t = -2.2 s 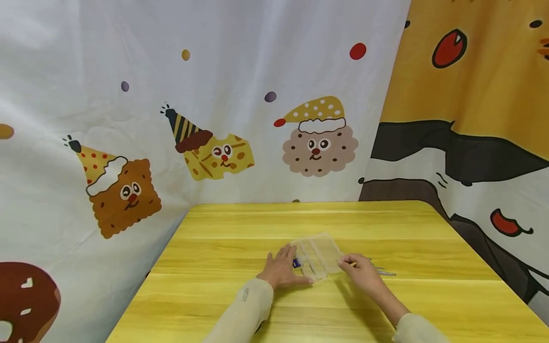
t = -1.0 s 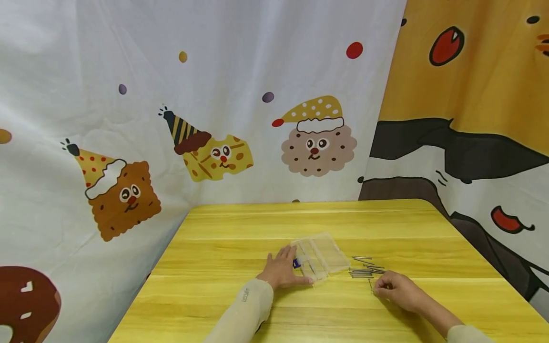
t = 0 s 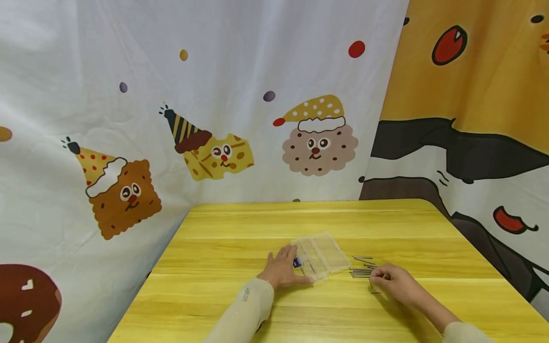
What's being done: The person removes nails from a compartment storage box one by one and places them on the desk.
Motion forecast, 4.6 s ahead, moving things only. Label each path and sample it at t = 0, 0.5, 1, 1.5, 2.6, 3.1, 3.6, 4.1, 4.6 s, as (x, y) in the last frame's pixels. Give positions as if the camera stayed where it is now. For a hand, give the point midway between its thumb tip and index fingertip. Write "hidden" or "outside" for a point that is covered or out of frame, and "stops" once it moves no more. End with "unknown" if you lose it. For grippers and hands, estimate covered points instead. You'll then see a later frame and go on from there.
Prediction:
right hand: (373, 282) (352, 263) (329, 256) (316, 259) (309, 261) (307, 264) stops

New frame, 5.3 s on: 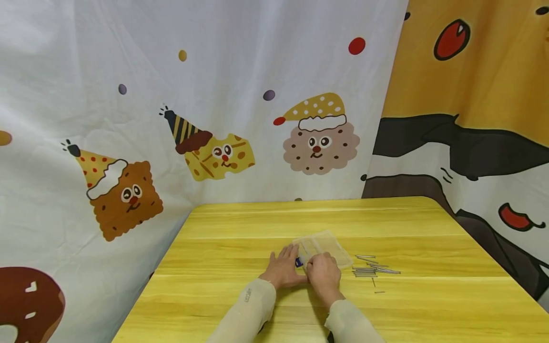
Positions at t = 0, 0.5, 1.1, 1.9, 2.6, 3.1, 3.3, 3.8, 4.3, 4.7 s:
short metal nail: hidden hidden hidden hidden hidden (314, 260) (315, 260) (330, 263) (354, 270) (368, 277)
right hand: (312, 269) (310, 268) (311, 269) (311, 270) (312, 270) (313, 262) (314, 261) (333, 266) (358, 272) (370, 280)

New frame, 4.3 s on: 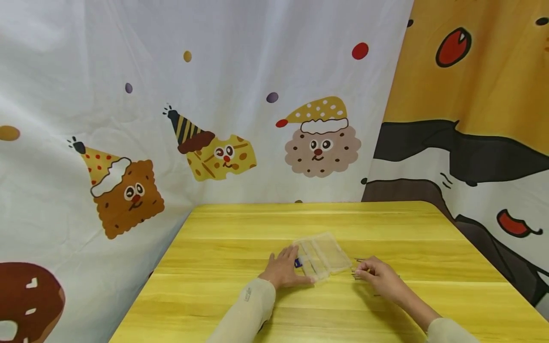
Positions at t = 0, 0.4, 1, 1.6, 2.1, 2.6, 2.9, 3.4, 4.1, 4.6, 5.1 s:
short metal nail: (354, 272) (368, 280) (381, 294) stops
right hand: (358, 274) (370, 282) (385, 297) (384, 302) (384, 299) (376, 286) (362, 269) (334, 256) (315, 264) (314, 266) (313, 268)

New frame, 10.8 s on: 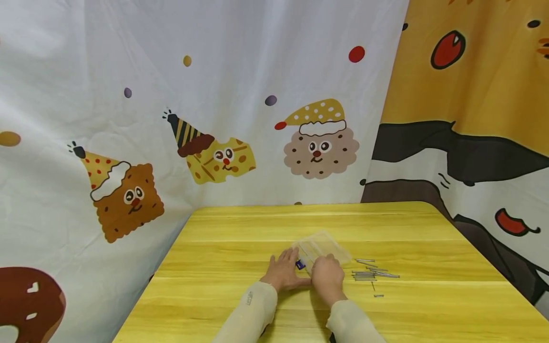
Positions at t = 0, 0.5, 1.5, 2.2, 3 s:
short metal nail: hidden hidden (331, 264) (373, 287) (379, 298)
right hand: (317, 274) (314, 272) (333, 266) (376, 290) (383, 300)

